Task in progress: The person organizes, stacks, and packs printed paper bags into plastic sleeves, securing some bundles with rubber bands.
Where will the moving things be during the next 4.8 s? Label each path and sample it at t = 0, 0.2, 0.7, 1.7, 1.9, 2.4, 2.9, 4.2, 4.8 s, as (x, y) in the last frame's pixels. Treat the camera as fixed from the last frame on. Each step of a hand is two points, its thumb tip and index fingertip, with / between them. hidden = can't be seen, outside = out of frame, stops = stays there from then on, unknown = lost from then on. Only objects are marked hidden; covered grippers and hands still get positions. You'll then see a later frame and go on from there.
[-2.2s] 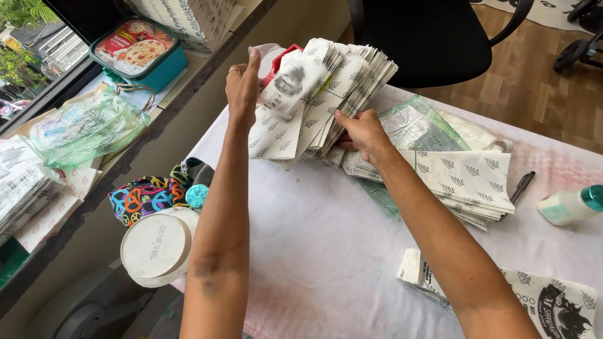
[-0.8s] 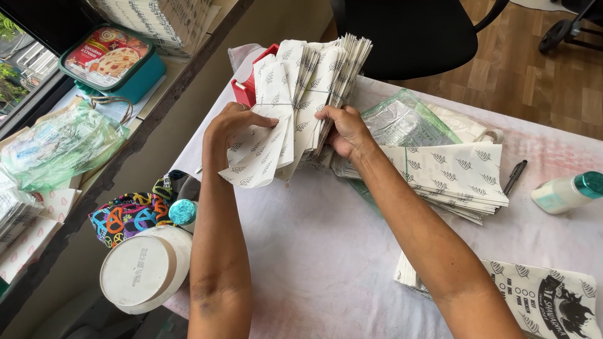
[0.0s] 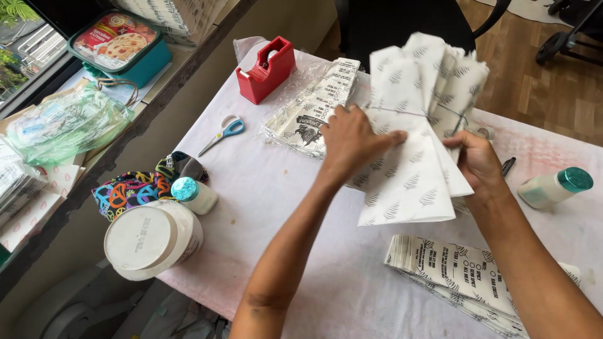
rubber-banded bundles of leaf-print paper bags: (422, 122) (424, 138) (420, 136) (419, 142) stops
stack of printed shawarma paper bags: (316, 105) (316, 105) (316, 105) (387, 288) outside outside outside (394, 330) outside
clear plastic sleeve: (303, 102) (303, 102) (303, 102) (372, 275) (389, 337) outside outside (389, 326) (396, 335)
left hand: (405, 135)/(364, 130) (410, 150)/(368, 142) (319, 107)/(297, 111) (300, 273)/(302, 249) (343, 317)/(347, 315) (396, 334)/(398, 335) outside (349, 333)/(329, 260) (352, 295)/(342, 280)
right hand: (441, 141)/(432, 137) (448, 155)/(442, 147) (445, 153)/(455, 156) outside/(594, 262) outside outside outside outside outside

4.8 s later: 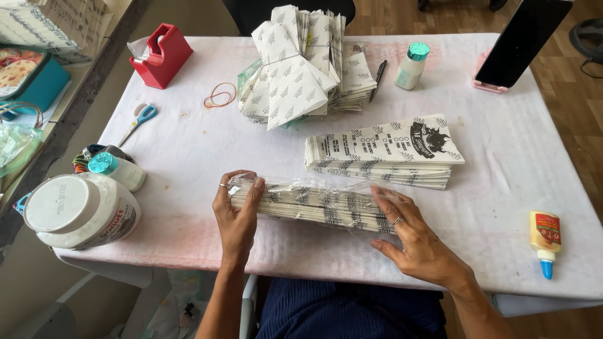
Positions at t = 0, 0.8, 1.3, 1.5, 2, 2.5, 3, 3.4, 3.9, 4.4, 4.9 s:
stack of printed shawarma paper bags: (316, 204) (423, 225) (431, 225) (424, 224) (421, 227) (425, 230) (442, 236) stops
clear plastic sleeve: (311, 200) (260, 195) (249, 189) stops
stack of printed shawarma paper bags: (383, 151) (383, 151) (383, 151) (383, 151) (379, 162) (380, 163) (454, 70) (439, 94) (415, 103) (426, 98) (430, 94)
left hand: (264, 180)/(256, 176) (195, 146)/(200, 170) (318, 173)/(309, 161) (399, 245)/(391, 186) (416, 261)/(412, 216) (417, 262)/(413, 216) (424, 142)/(380, 94) (424, 139)/(409, 98) (426, 137)/(396, 93) (427, 132)/(392, 73) (432, 122)/(400, 59)
right hand: (370, 243)/(369, 193) (486, 237)/(475, 223) (463, 179)/(458, 194) (429, 162)/(444, 171) (381, 169)/(368, 133) (383, 171)/(372, 140) (428, 104)/(453, 79) (405, 138)/(436, 100) (386, 160)/(417, 96) (403, 147)/(433, 81) (406, 139)/(424, 90)

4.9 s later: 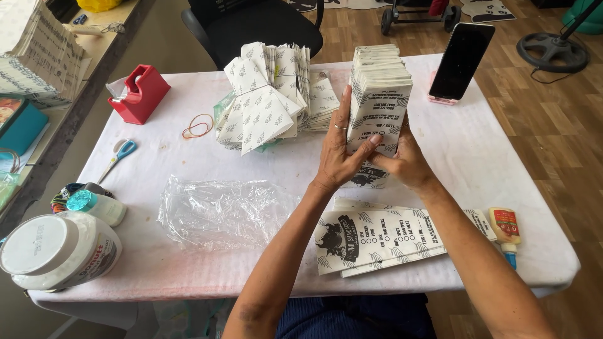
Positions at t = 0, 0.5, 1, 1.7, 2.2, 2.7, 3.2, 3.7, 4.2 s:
clear plastic sleeve: (228, 213) (228, 213) (228, 213) (228, 213) (228, 213) (228, 213) (222, 219) (205, 233) (173, 180)
stack of printed shawarma paper bags: (377, 113) (373, 106) (376, 115) (382, 180) (370, 295) (402, 226) (370, 218) (323, 245) (306, 270)
left hand: (381, 137)/(346, 86) (374, 130)/(335, 88) (369, 127)/(356, 109) (347, 198)/(347, 192) (353, 274)/(359, 266) (305, 207)/(293, 180) (240, 197)/(265, 191) (225, 240)/(259, 197) (253, 262)/(269, 193)
right hand: (366, 153)/(374, 110) (363, 152)/(368, 113) (373, 144)/(378, 141) (481, 195)/(527, 175) (383, 300)/(368, 262) (417, 239)/(405, 203) (392, 234)/(378, 203) (349, 262)/(338, 215) (365, 266)/(321, 254)

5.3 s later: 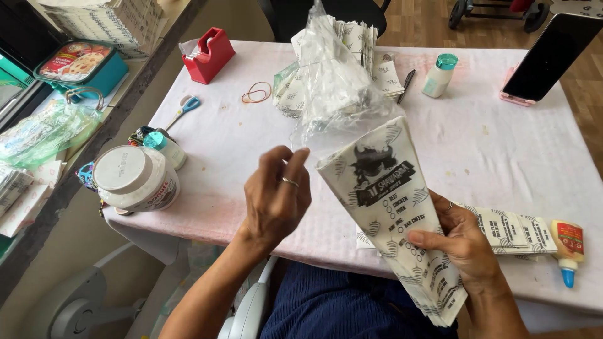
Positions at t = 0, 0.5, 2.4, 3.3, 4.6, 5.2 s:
stack of printed shawarma paper bags: (485, 231) (485, 231) (485, 231) (485, 231) (485, 231) (452, 226)
clear plastic sleeve: (334, 85) (299, 86) (365, 176) (287, 187) (265, 178) (277, 179)
stack of printed shawarma paper bags: (398, 215) (423, 208) (364, 197) (292, 212) (257, 186) (266, 186)
left hand: (295, 159)/(303, 150) (280, 158)/(303, 125) (330, 197)/(284, 169) (358, 211)/(360, 206) (302, 242)/(288, 212) (432, 218)/(434, 183)
right hand: (410, 236)/(403, 197) (442, 229)/(429, 200) (372, 207)/(374, 171) (280, 211)/(281, 179) (293, 213)/(288, 185) (525, 247)/(526, 235)

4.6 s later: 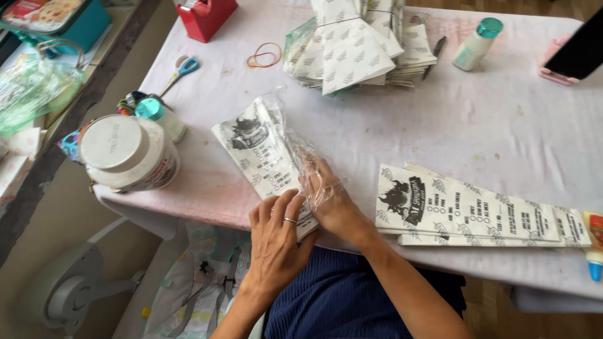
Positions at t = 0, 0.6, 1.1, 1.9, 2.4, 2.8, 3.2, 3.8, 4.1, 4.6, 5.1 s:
stack of printed shawarma paper bags: (476, 213) (463, 216) (448, 213) (449, 205) (449, 175) (441, 190) (449, 189) (442, 190) (447, 191) (488, 122) (464, 134)
left hand: (316, 231)/(304, 199) (457, 209)/(465, 172) (494, 270)/(480, 254) (474, 259)/(467, 247) (425, 193)/(387, 145) (427, 189)/(416, 146) (439, 192)/(421, 153) (440, 192)/(424, 156) (461, 192)/(437, 124) (477, 160)/(462, 149) (480, 171)/(456, 131)
right hand: (305, 198)/(301, 167) (563, 247)/(565, 234) (491, 216)/(488, 188) (489, 219)/(496, 208) (500, 197)/(509, 167) (492, 229)/(523, 188) (473, 242)/(555, 179) (495, 221)/(550, 180) (522, 217)/(550, 203) (582, 166)/outside (471, 182)/(499, 124)

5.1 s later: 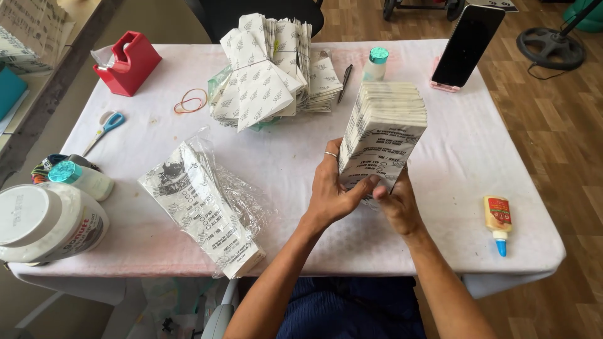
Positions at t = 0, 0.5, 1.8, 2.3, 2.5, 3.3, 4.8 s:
stack of printed shawarma paper bags: (379, 146) (387, 139) (402, 263) (349, 246) (336, 252) (327, 260) (289, 209)
clear plastic sleeve: (209, 200) (209, 200) (209, 200) (194, 192) (202, 195) (204, 205) (217, 191)
left hand: (376, 179)/(354, 148) (374, 186)/(347, 170) (297, 224)/(289, 198) (244, 202)/(249, 202) (241, 197)/(245, 192) (252, 189)/(255, 182) (274, 183)/(285, 186)
right hand: (370, 191)/(388, 136) (386, 174)/(389, 146) (476, 295)/(476, 289) (399, 295)/(395, 278) (374, 289)/(374, 272) (388, 291)/(375, 266) (322, 230)/(324, 221)

